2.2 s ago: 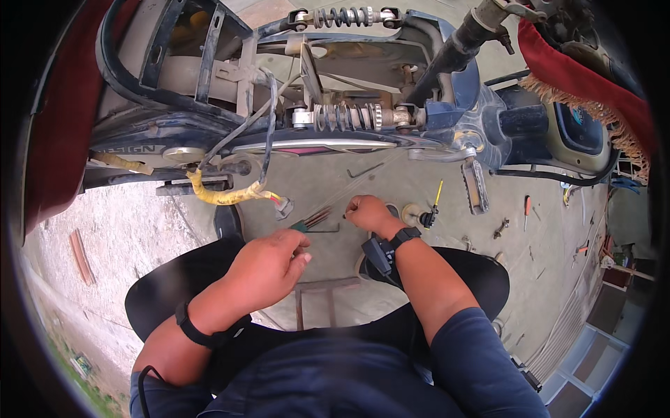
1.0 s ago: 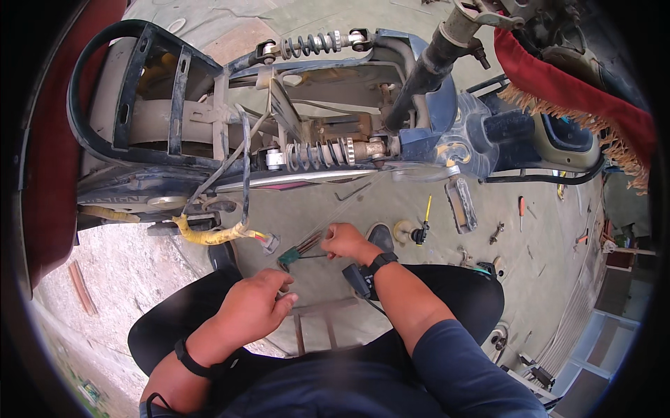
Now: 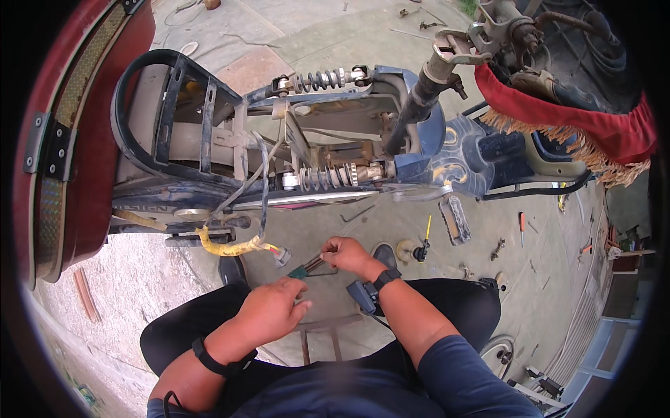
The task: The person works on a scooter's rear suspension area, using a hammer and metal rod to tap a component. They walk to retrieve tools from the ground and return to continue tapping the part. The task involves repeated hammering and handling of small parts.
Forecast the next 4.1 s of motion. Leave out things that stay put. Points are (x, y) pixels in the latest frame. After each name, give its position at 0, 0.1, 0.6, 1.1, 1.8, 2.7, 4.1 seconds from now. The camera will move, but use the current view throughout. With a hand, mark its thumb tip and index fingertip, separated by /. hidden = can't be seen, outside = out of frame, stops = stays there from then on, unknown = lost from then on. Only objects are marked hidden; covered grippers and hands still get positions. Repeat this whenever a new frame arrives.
left hand: (308, 306)/(302, 292) (307, 306)/(302, 292) (322, 285)/(319, 270) (333, 94)/(321, 70) (328, 101)/(316, 92) (322, 94)/(304, 87) (310, 256)/(309, 246)
right hand: (321, 255)/(323, 254) (322, 257)/(324, 255) (332, 265)/(331, 256) (357, 287)/(355, 277) (350, 299)/(344, 291) (347, 298)/(340, 289) (322, 250)/(323, 239)

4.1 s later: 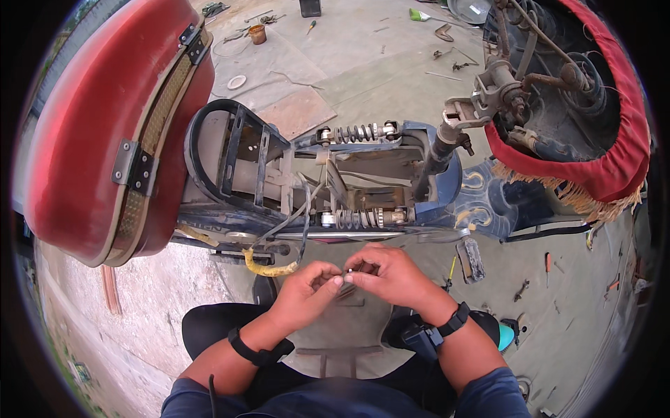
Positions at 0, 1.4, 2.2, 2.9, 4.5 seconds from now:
small metal bolt: (345, 275) (339, 274) (342, 277) (340, 274) (362, 276)
left hand: (338, 282)/(338, 274) (330, 275)/(338, 271) (335, 278)/(341, 273) (333, 274)/(341, 274) (336, 305)/(335, 298)

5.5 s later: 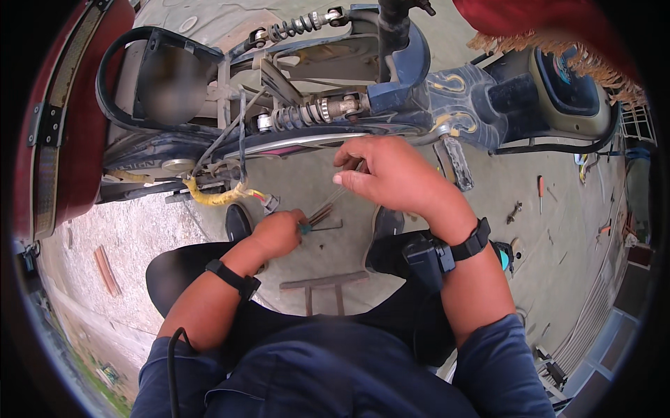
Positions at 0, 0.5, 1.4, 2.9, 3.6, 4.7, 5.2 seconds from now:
left hand: (296, 232)/(302, 224) (283, 237)/(286, 226) (286, 271)/(285, 264) (162, 397)/(172, 392) (52, 292)/(58, 290) (35, 138)/(39, 140) (48, 91)/(50, 93)
right hand: (340, 178)/(344, 164) (317, 185)/(320, 169) (272, 238)/(274, 227) unknown

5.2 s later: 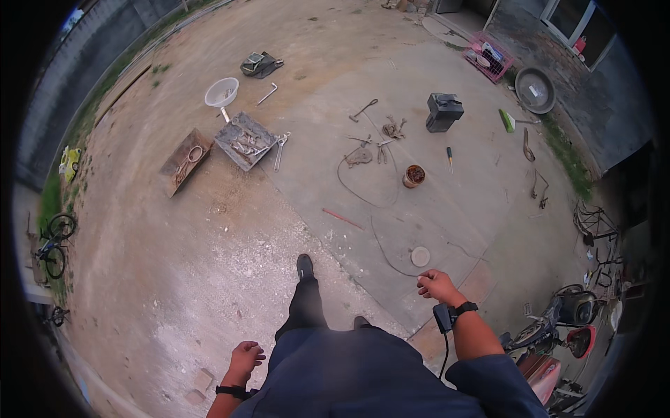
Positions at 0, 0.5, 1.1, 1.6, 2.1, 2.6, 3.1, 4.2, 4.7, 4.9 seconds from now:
hammer with looped metal handle: (363, 110) (363, 110) (363, 110) (363, 110) (363, 110) (363, 110) (363, 110) (364, 117) (343, 148) (344, 151)
left hand: (257, 347)/(256, 343) (234, 204)/(234, 205) (280, 123)/(278, 129) (301, 97)/(300, 102) (317, 95)/(316, 98) (341, 118)/(347, 119) (345, 126)/(350, 124) (357, 117)/(353, 122) (325, 141)/(320, 140) (325, 145)/(321, 143)
right hand: (419, 279)/(418, 280) (401, 245)/(400, 250) (407, 153)/(406, 158) (393, 152)/(392, 159) (348, 123)/(346, 128) (334, 135)/(331, 139) (344, 142)/(341, 146) (342, 122)/(340, 128) (343, 175)/(338, 174) (328, 213)/(325, 221)

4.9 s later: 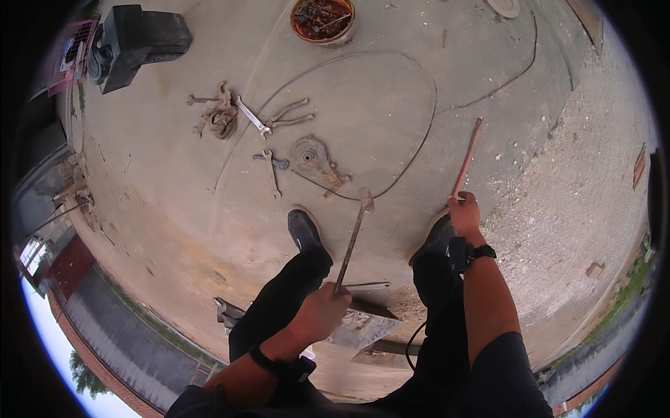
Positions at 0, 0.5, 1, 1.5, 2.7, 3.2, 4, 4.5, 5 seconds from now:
hammer with looped metal handle: (348, 257) (354, 244) (359, 279) (580, 248) hidden hidden hidden hidden hidden
rusty red metal rod: (467, 159) (467, 151) (522, 224) hidden hidden hidden hidden hidden hidden
left hand: (349, 299)/(345, 300) (357, 287)/(353, 290) (356, 315)/(349, 319) (528, 411)/(486, 412) unknown
right hand: (448, 196)/(459, 193) (454, 181)/(460, 180) (503, 216)/(493, 207) (592, 348)/(595, 335) unknown

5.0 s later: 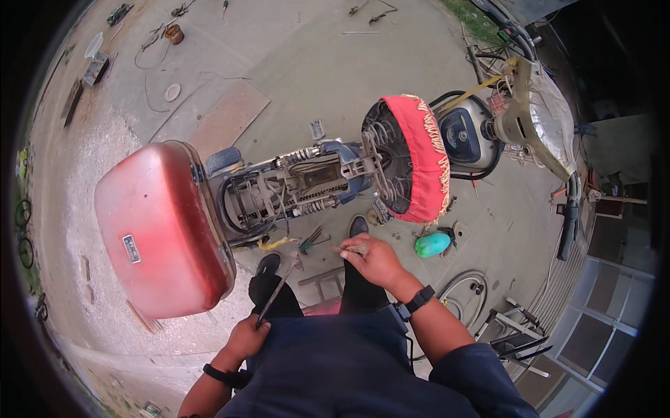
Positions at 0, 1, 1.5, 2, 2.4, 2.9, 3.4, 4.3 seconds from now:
hammer with looped metal handle: (271, 299) (311, 260) (309, 258) (307, 277) (287, 280) (287, 268) (280, 267) (274, 281)
rusty red metal rod: (350, 250) (321, 232) (330, 238) (346, 219) (345, 222) (341, 210) (328, 205) (318, 191)
left hand: (269, 325)/(261, 327) (311, 280)/(304, 280) (312, 275)/(306, 275) (309, 301)/(307, 301) (297, 302)/(298, 305) (296, 293)/(296, 295) (292, 293)/(291, 295) (273, 303)/(264, 287)
right hand: (344, 254)/(344, 247) (318, 239)/(321, 236) (327, 239)/(329, 234) (344, 215)/(347, 211) (346, 217)/(350, 213) (330, 209)/(342, 203) (314, 207)/(330, 198) (303, 190)/(313, 179)

